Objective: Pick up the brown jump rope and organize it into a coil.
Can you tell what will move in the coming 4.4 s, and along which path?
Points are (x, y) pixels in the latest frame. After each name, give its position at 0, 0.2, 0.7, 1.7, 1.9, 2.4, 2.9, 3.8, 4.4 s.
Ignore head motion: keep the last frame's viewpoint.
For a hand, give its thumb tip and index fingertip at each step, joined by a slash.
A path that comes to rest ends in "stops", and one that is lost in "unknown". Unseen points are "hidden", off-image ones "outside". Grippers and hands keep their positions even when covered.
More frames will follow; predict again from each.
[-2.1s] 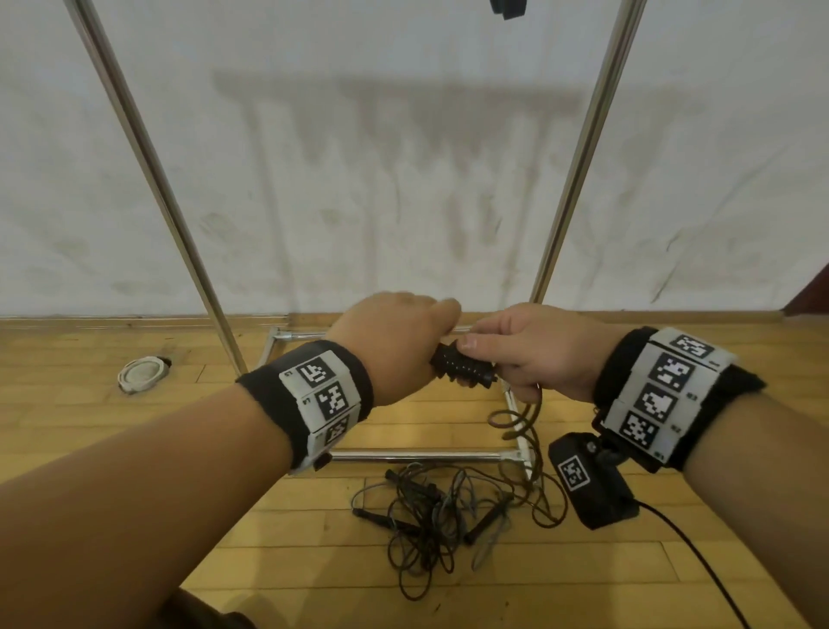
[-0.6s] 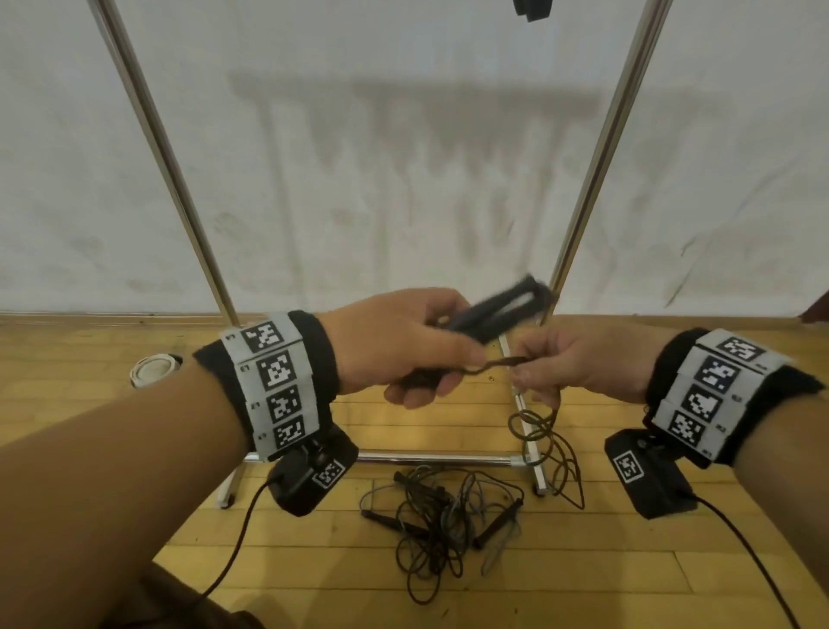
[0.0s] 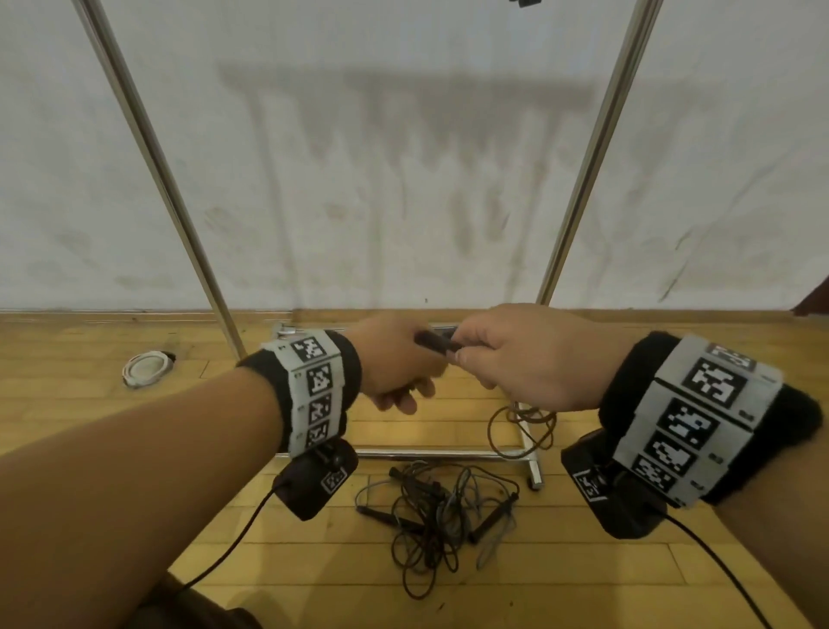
brown jump rope with dark handles: (434, 342) (434, 313) (424, 289) (435, 343) (428, 310) (429, 285) (456, 327) (475, 364) (427, 329)
left hand: (438, 364)/(443, 360) (442, 333)/(434, 335) (429, 266)/(433, 296) (436, 365)/(435, 369) (434, 325)/(427, 332) (440, 262)/(437, 296) (471, 325)/(457, 344) (477, 374)/(465, 378) (425, 339)/(417, 349)
right hand: (452, 346)/(458, 371) (464, 331)/(457, 352) (463, 320)/(460, 344) (448, 352)/(456, 367) (463, 332)/(468, 344) (471, 351)/(478, 383) (474, 360)/(455, 340) (473, 388)/(469, 400) (447, 359)/(468, 369)

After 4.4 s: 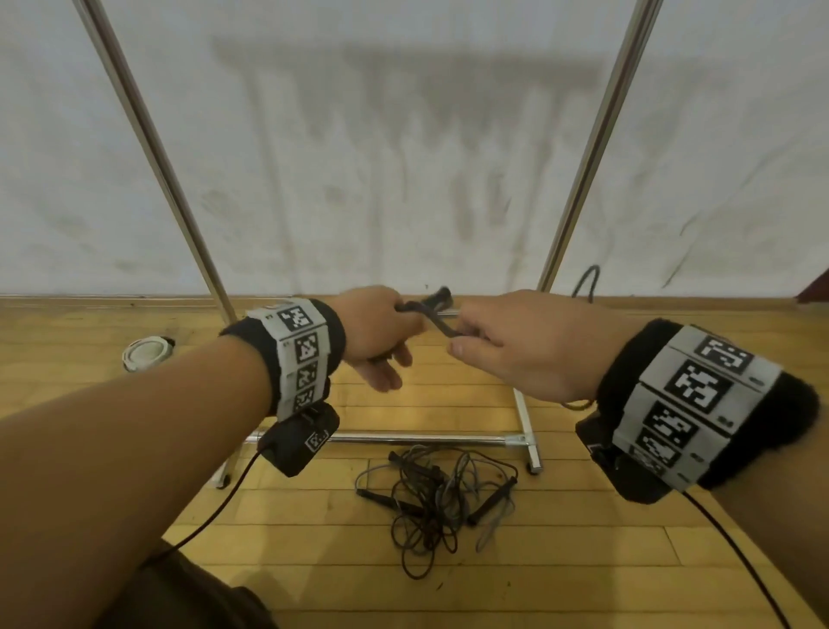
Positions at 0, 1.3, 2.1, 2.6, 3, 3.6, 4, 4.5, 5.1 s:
brown jump rope with dark handles: (427, 310) (437, 337) (441, 329) (467, 396) (425, 308) (445, 343) (468, 393) (415, 309) (428, 301)
left hand: (425, 321)/(417, 332) (450, 357)/(446, 354) (475, 314)/(470, 346) (467, 421)/(453, 419) (440, 324)/(444, 311) (479, 326)/(471, 345) (470, 416)/(461, 396) (446, 301)/(442, 300) (452, 259)/(457, 305)
right hand: (448, 340)/(468, 351) (458, 339)/(472, 354) (471, 354)/(471, 377) (459, 364)/(474, 378) (448, 317)/(457, 340) (480, 345)/(491, 368) (471, 350)/(490, 359) (460, 308)/(477, 334) (475, 337)/(495, 369)

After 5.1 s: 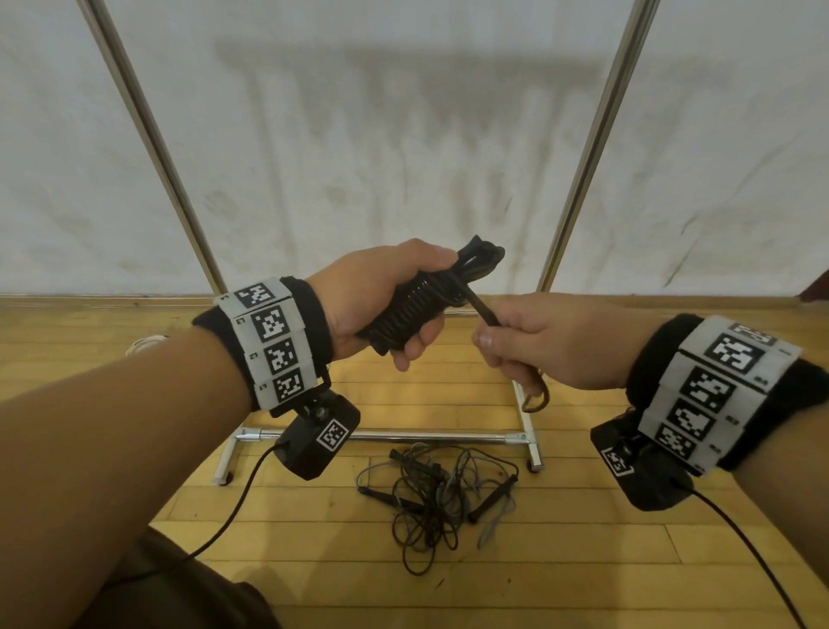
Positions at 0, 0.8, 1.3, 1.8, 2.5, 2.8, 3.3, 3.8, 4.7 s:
brown jump rope with dark handles: (427, 297) (460, 353) (434, 305) (437, 325) (458, 336) (416, 319) (406, 280) (396, 268) (420, 294)
left hand: (451, 256)/(456, 302) (467, 367)/(465, 369) (462, 268)/(467, 289) (481, 287)/(478, 316) (476, 352)/(469, 360) (449, 290)/(456, 290) (428, 284)/(431, 279) (409, 279)/(404, 276) (454, 267)/(460, 264)
right hand: (474, 332)/(493, 364) (480, 325)/(495, 335) (480, 288)/(492, 309) (493, 318)/(499, 343) (474, 315)/(464, 319) (474, 257)/(448, 257) (443, 290)/(434, 264) (422, 266)/(416, 261) (454, 248)/(449, 240)

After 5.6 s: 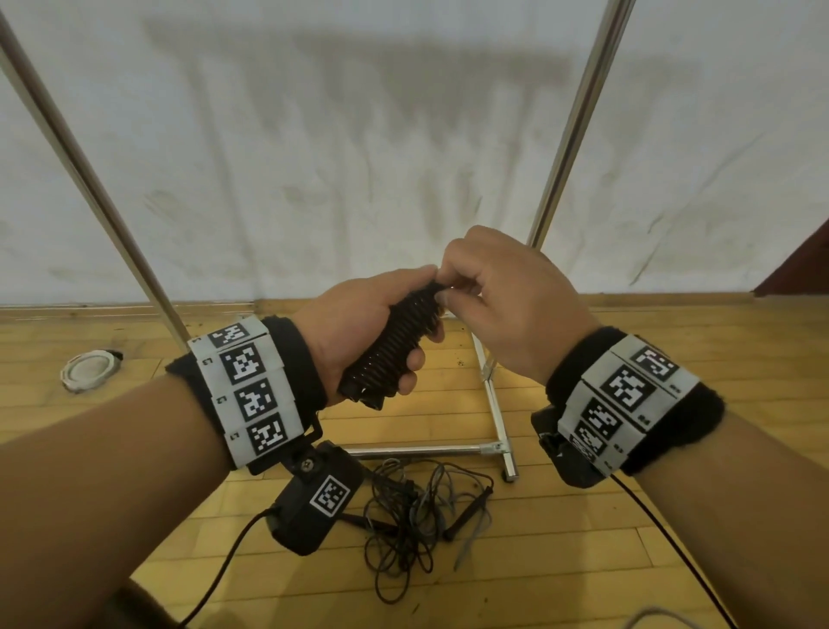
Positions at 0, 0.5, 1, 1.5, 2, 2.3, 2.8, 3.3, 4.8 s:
brown jump rope with dark handles: (399, 340) (392, 322) (397, 330) (414, 302) (416, 269) (404, 262) (390, 315) (397, 316) (403, 282)
left hand: (437, 268)/(447, 309) (416, 235)/(449, 288) (433, 257)/(434, 277) (446, 278)/(426, 283) (440, 265)/(426, 250) (423, 256)/(414, 248) (413, 231)/(426, 258) (421, 235)/(444, 278) (420, 296)/(419, 272)
right hand: (442, 292)/(447, 294) (471, 233)/(453, 260) (443, 267)/(437, 281) (446, 293)/(437, 285) (439, 275)/(426, 255) (441, 269)/(421, 251) (446, 262)/(428, 244) (451, 259)/(438, 246) (435, 272)/(418, 260)

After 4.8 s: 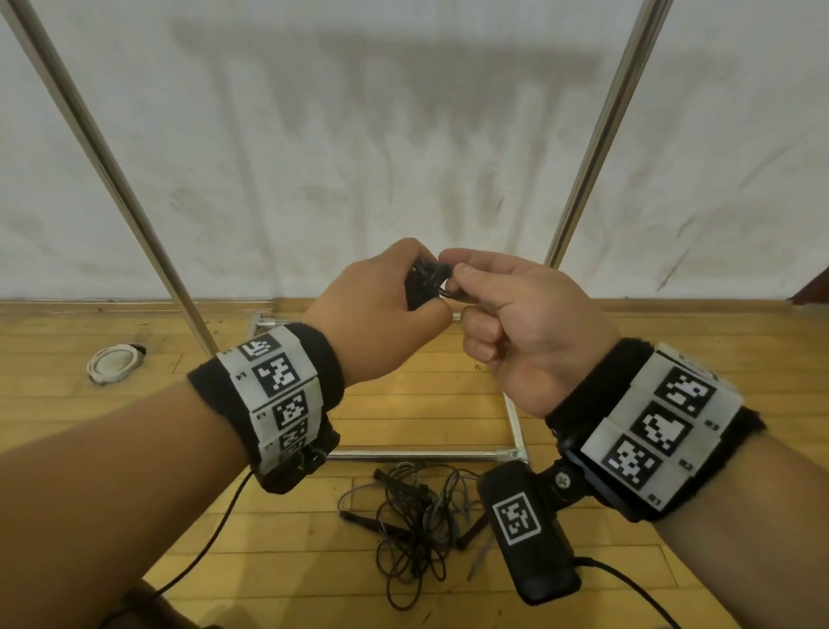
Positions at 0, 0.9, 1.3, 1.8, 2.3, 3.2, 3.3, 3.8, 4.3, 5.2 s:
brown jump rope with dark handles: (424, 285) (422, 273) (415, 272) (426, 320) (459, 342) (410, 388) (411, 389) (439, 334) (427, 347) (412, 379)
left hand: (440, 300)/(440, 275) (424, 274)/(426, 280) (430, 280)/(419, 288) (466, 339)/(436, 324) (487, 352)/(447, 356) (475, 331)/(469, 383) (475, 333)/(471, 383) (455, 276)/(456, 320) (449, 271)/(453, 298) (421, 310)/(423, 310)
right hand: (458, 275)/(440, 263) (437, 274)/(421, 249) (448, 275)/(434, 255) (492, 308)/(481, 281) (503, 293)/(508, 267) (483, 312)/(464, 304) (477, 308)/(464, 308) (469, 257)/(474, 280) (467, 267)/(451, 274) (431, 296)/(429, 298)

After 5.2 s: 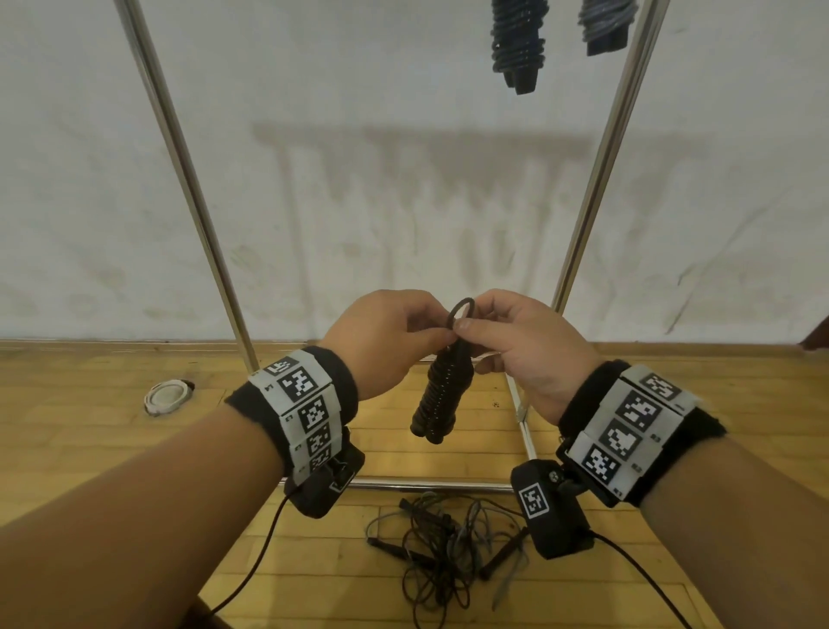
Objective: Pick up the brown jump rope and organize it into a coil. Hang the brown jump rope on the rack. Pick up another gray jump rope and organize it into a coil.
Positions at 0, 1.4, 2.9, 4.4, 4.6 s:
brown jump rope with dark handles: (444, 385) (371, 204) outside hidden hidden
left hand: (450, 333)/(452, 332) (381, 115)/(380, 125) outside (411, 550)/(418, 552) (409, 560)/(422, 547)
right hand: (458, 322)/(456, 324) (412, 104)/(400, 119) outside (456, 526)/(458, 533) (455, 533)/(459, 543)

